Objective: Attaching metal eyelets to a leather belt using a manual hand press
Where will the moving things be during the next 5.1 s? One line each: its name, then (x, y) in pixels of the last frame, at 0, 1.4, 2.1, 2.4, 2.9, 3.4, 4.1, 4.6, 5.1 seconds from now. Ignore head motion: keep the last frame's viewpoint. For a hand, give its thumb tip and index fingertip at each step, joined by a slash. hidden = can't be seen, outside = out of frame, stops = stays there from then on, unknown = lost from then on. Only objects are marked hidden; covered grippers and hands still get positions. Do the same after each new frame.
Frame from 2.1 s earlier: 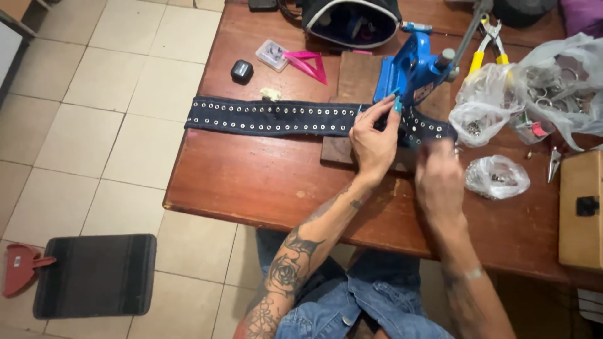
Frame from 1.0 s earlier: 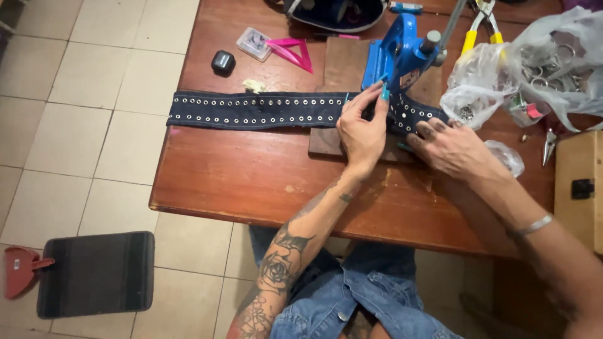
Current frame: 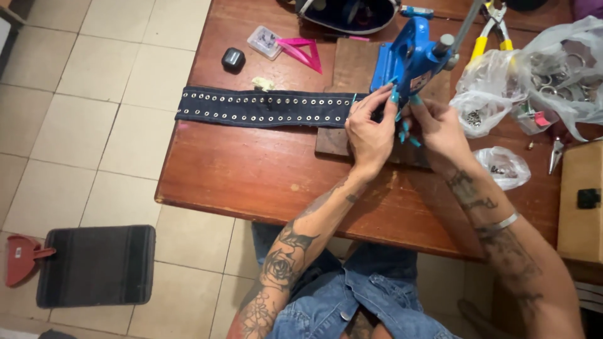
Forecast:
left hand: (394, 98)/(395, 92) (397, 99)/(398, 92) (397, 101)/(399, 95) (396, 102)/(397, 96) (395, 101)/(397, 95) (396, 132)/(404, 91) (396, 105)/(407, 95) (397, 107)/(407, 91) (399, 109)/(407, 93)
right hand: (410, 99)/(404, 116) (411, 92)/(410, 105) (409, 89)/(408, 107) (407, 91)/(407, 108) (410, 95)/(410, 111) (414, 99)/(410, 108) (429, 100)/(424, 111) stops

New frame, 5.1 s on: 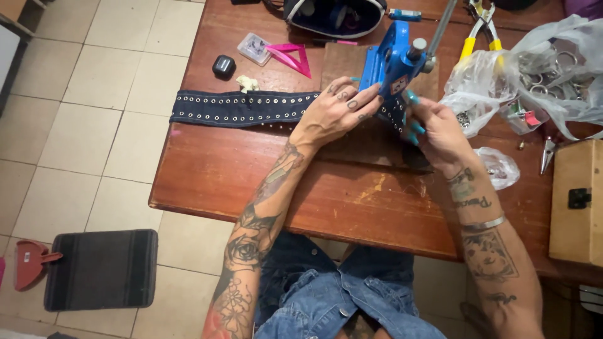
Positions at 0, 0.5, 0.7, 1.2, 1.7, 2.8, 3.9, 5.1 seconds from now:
left hand: (374, 111)/(382, 95) (360, 119)/(376, 100) (363, 120)/(377, 99) (380, 109)/(380, 96) (377, 104)/(376, 97) (370, 116)/(378, 92) (370, 126)/(374, 94) (365, 122)/(373, 96)
right hand: (409, 103)/(403, 115) (408, 80)/(411, 84) (412, 81)/(413, 85) (415, 81)/(414, 86) (418, 76)/(415, 86) (378, 93)/(379, 108) (389, 98)/(400, 107) (385, 101)/(389, 104)

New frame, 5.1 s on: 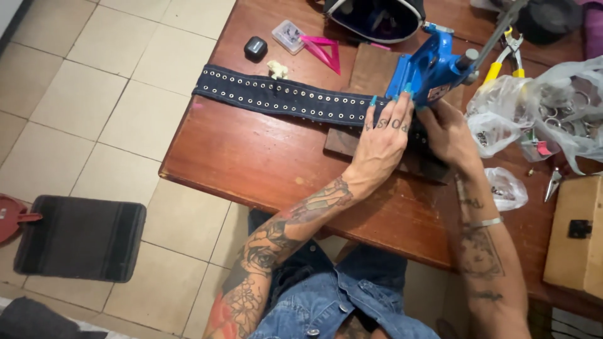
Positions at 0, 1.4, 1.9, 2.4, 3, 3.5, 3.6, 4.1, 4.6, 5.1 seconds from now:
left hand: (399, 125)/(412, 101) (400, 124)/(411, 103) (400, 125)/(411, 102) (401, 124)/(412, 102) (401, 129)/(411, 102) (405, 109)/(411, 100) (404, 108)/(408, 99) (413, 110)/(415, 97) (409, 108)/(417, 98) (410, 105)/(415, 96)

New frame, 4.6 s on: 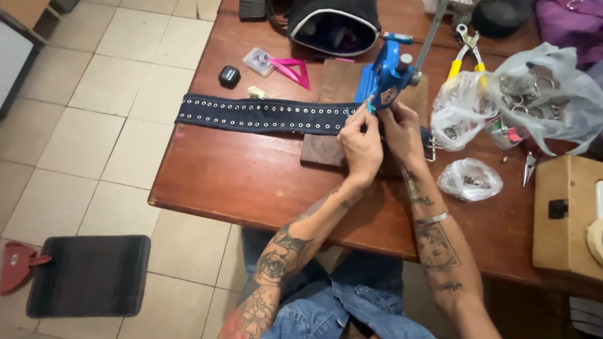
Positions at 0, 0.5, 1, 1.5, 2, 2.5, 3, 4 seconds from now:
left hand: (369, 112)/(375, 101) (371, 109)/(375, 100) (367, 112)/(371, 102) (368, 109)/(371, 102) (369, 109)/(374, 103) (367, 110)/(373, 101) (367, 110)/(374, 101) (372, 132)/(370, 100)
right hand: (378, 103)/(373, 111) (381, 100)/(376, 107) (380, 100)/(377, 109) (376, 103)/(375, 115) (376, 101)/(376, 113) (379, 102)/(379, 115) (382, 102)/(379, 116) (383, 102)/(397, 94)

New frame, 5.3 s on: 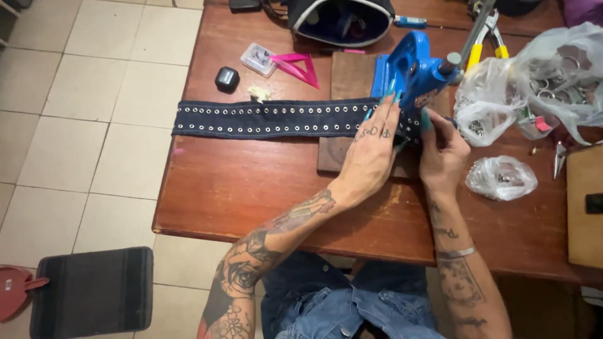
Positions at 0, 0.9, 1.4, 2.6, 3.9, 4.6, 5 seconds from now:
left hand: (393, 147)/(397, 103) (396, 144)/(397, 107) (397, 146)/(396, 104) (387, 136)/(398, 102) (395, 129)/(397, 105) (395, 141)/(400, 107) (396, 117)/(407, 104)
right hand: (424, 121)/(425, 113) (427, 152)/(434, 143) (430, 171)/(424, 165) (412, 110)/(409, 124) (406, 104)/(412, 131) stops

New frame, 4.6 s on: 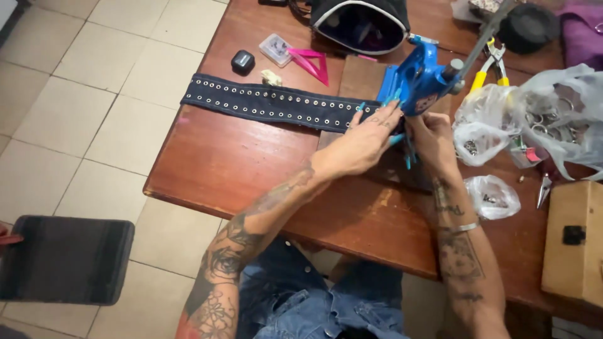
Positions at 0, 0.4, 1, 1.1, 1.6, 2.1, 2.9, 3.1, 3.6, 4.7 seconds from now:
left hand: (391, 142)/(401, 110) (395, 115)/(407, 105) (400, 113)/(404, 104) (399, 113)/(402, 103) (400, 111)/(405, 102) (400, 111)/(404, 104) (400, 109)/(405, 101) (401, 108)/(405, 101) (401, 108)/(405, 99) (397, 96)/(394, 73)
right hand: (406, 109)/(407, 135) (406, 106)/(406, 135) (408, 107)/(407, 134) (408, 108)/(406, 134) (408, 108)/(406, 134) (409, 108)/(408, 133) (410, 113)/(419, 115) (413, 112)/(424, 112) (407, 118)/(403, 105) (434, 117)/(437, 112)

